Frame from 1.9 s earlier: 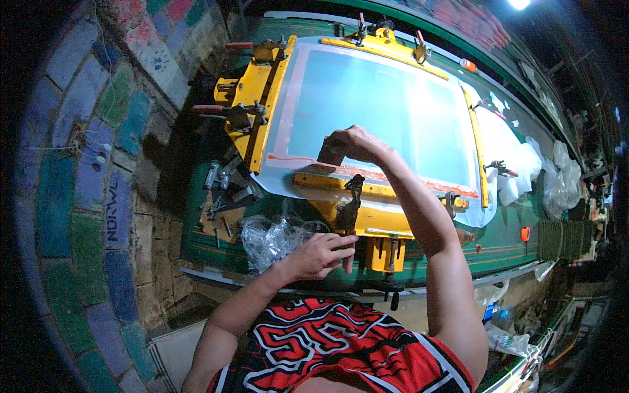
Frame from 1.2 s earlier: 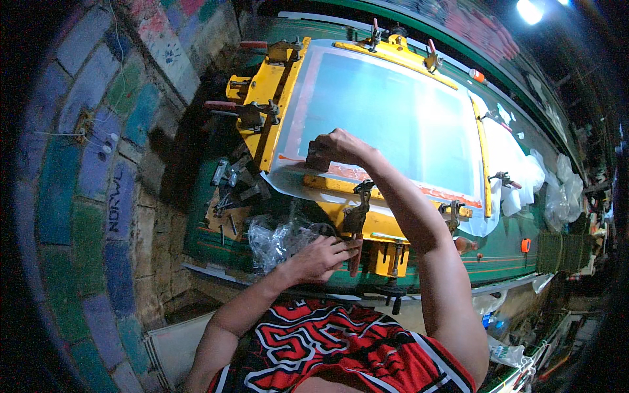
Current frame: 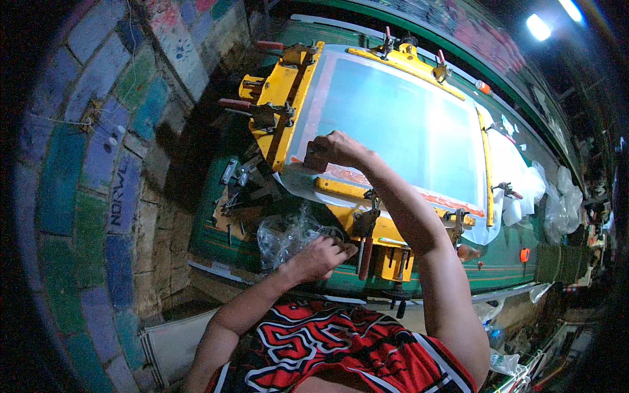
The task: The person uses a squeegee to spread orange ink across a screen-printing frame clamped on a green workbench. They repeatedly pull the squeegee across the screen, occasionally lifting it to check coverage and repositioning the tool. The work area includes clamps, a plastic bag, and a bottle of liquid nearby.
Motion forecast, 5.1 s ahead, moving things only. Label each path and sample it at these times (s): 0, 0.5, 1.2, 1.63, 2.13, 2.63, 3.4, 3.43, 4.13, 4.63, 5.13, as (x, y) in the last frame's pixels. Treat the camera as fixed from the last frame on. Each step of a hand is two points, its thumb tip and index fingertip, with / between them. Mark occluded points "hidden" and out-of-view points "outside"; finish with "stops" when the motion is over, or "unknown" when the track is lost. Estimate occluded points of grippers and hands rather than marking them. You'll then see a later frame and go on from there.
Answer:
small dark brown squeegee: (316, 157) (329, 161) (310, 156) (308, 149) (301, 150) (301, 154) (305, 158) (305, 158) (302, 155) (304, 152) (309, 154)
left hand: (330, 268)/(352, 249) (330, 267)/(348, 250) (320, 265)/(340, 248) (321, 265)/(336, 250) (324, 265)/(337, 251) (323, 266)/(338, 251) (319, 268)/(335, 254) (319, 268)/(335, 254) (322, 268)/(335, 255) (321, 267)/(335, 253) (316, 268)/(333, 254)
right hand: (317, 153)/(317, 150) (328, 156)/(328, 155) (309, 152)/(311, 149) (309, 146)/(310, 142) (301, 147)/(300, 145) (299, 157)/(299, 150) (307, 154)/(308, 151) (308, 153)/(308, 150) (300, 152)/(303, 148) (306, 147)/(305, 143) (311, 151)/(310, 147)

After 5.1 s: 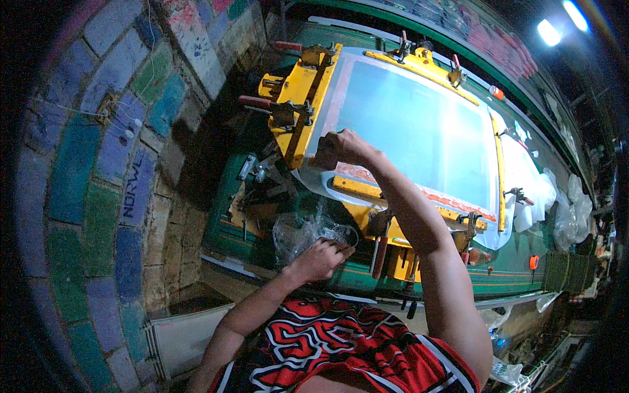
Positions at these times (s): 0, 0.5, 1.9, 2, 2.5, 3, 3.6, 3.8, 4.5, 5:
small dark brown squeegee: (326, 154) (333, 157) (351, 163) (353, 163) (365, 168) (375, 169) (385, 174) (389, 172) (407, 178) (419, 181)
left hand: (330, 267)/(347, 253) (337, 265)/(351, 252) (344, 264)/(355, 254) (343, 265)/(355, 253) (348, 265)/(361, 253) (352, 266)/(365, 253) (368, 260)/(381, 249) (375, 260)/(387, 248) (396, 259)/(409, 250) (400, 253)/(407, 243)
right hand: (328, 151)/(327, 147) (331, 156)/(334, 153) (351, 161)/(353, 159) (353, 160)/(355, 157) (367, 163)/(367, 160) (376, 167)/(376, 162) (385, 168)/(387, 165) (387, 169)/(390, 166) (409, 174)/(411, 171) (420, 178)/(424, 174)

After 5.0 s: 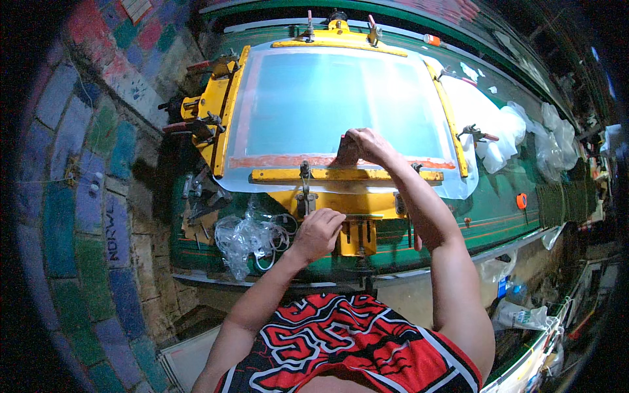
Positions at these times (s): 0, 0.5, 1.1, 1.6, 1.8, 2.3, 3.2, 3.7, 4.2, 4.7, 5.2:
small dark brown squeegee: (347, 150) (358, 151) (372, 152) (374, 150) (375, 151) (376, 152) (386, 153) (394, 154) (405, 153) (413, 155) (415, 158)
left hand: (339, 229)/(343, 217) (336, 225)/(337, 215) (332, 222)/(332, 215) (329, 221)/(329, 214) (328, 220)/(328, 214) (326, 220)/(325, 212) (324, 220)/(324, 212) (340, 219)/(339, 209) (413, 225)/(419, 216) (423, 222)/(426, 215) (424, 221)/(425, 216)
right hand: (347, 146)/(351, 141) (361, 146)/(363, 140) (376, 146)/(374, 138) (377, 146)/(375, 139) (378, 146)/(376, 139) (379, 146)/(379, 143) (391, 148)/(388, 142) (399, 149)/(399, 144) (408, 149)/(408, 145) (417, 150)/(415, 144) (420, 156)/(417, 147)

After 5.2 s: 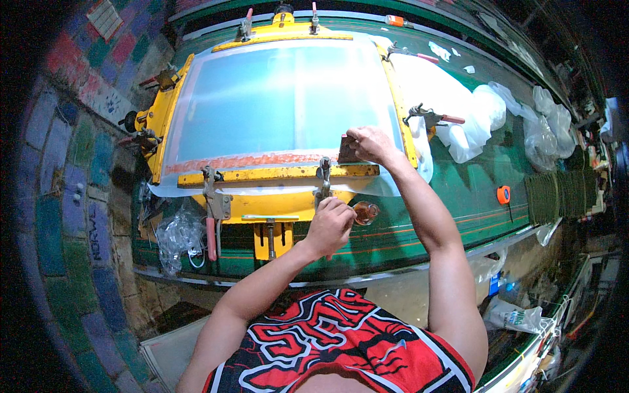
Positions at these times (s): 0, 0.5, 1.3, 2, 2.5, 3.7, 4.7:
small dark brown squeegee: (349, 149) (351, 145) (371, 148) (382, 147) (388, 147) (394, 148) (400, 138)
right hand: (355, 147)/(352, 137) (360, 144)/(356, 135) (383, 148)/(375, 135) (395, 145)/(387, 133) (402, 147)/(393, 133) (406, 149)/(397, 134) (409, 132)/(409, 121)

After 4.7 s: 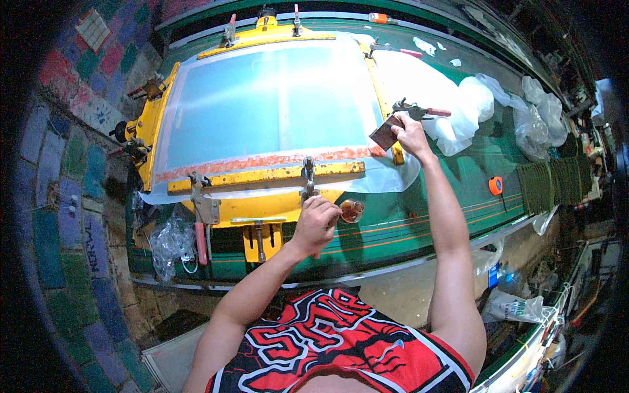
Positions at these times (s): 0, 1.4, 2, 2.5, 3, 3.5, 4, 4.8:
small dark brown squeegee: (385, 134) (389, 126) (391, 144) (387, 144) (375, 144) (387, 150) (375, 150) (323, 152)
right hand: (395, 127)/(394, 117) (399, 121)/(403, 110) (394, 140)/(399, 129) (392, 142)/(395, 131) (381, 144)/(380, 133) (398, 149)/(391, 142) (384, 155)/(376, 149) (334, 158)/(323, 152)

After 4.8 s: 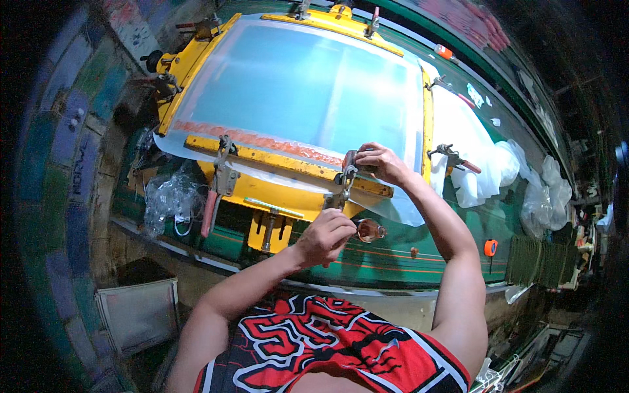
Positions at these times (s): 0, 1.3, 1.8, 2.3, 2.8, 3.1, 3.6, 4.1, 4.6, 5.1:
small dark brown squeegee: (358, 162) (267, 138) (238, 132) (200, 125) (189, 124) (191, 120) (194, 123) (191, 123) (226, 133) (191, 122)
left hand: (347, 237)/(353, 230) (238, 221)/(239, 215) (215, 216)/(215, 209) (196, 209)/(196, 202) (184, 208)/(183, 200) (180, 206)/(180, 201) (182, 205)/(181, 199) (190, 208)/(190, 201) (199, 210)/(199, 204) (196, 209)/(196, 204)
right hand: (366, 172)/(357, 163) (288, 142)/(268, 140) (259, 134)/(239, 133) (217, 127)/(202, 126) (206, 121)/(185, 124) (204, 112)/(200, 113) (196, 118)/(196, 117) (205, 115)/(194, 123) (234, 132)/(240, 129) (204, 116)/(196, 118)

